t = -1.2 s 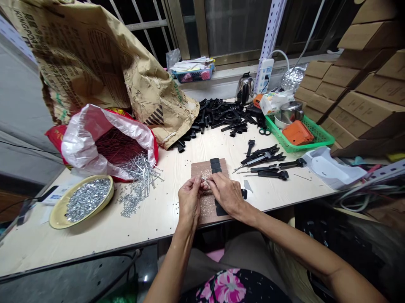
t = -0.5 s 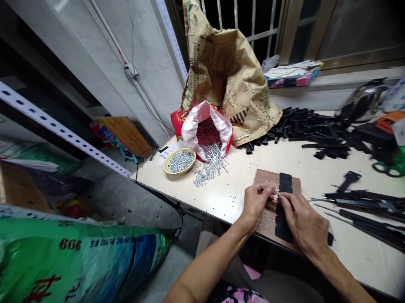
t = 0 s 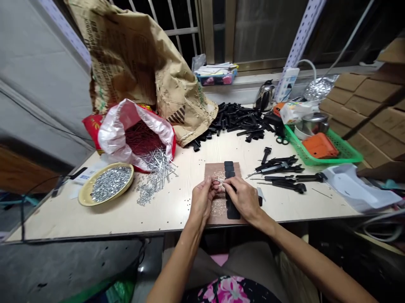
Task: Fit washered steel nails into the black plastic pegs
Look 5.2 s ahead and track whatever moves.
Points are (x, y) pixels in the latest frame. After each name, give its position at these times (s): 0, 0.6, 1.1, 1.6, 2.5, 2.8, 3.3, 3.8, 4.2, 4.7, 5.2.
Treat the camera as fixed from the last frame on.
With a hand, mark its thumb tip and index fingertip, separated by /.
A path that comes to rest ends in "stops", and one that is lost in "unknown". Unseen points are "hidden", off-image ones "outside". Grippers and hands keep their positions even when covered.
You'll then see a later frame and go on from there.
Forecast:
small steel nail with washer: (220, 183) (225, 177) (231, 164) (224, 178) (223, 185) (223, 190) (225, 195) (225, 196) (227, 190) (224, 193) (228, 191)
left hand: (213, 177)/(217, 179) (216, 178)/(216, 174) (218, 195)/(216, 179) (213, 194)/(213, 179) (213, 194)/(213, 180) (213, 194)/(212, 180) (213, 194)/(213, 180) (213, 194)/(214, 180) (212, 193)/(212, 180) (220, 196)/(223, 198) (225, 191)/(225, 199)
right hand: (225, 184)/(223, 185) (232, 179)/(230, 178) (236, 162)/(237, 163) (231, 172)/(231, 176) (230, 177)/(231, 180) (231, 180)/(233, 184) (232, 186)/(234, 191) (233, 189)/(236, 192) (232, 189)/(235, 190) (230, 194)/(231, 195) (233, 193)/(235, 193)

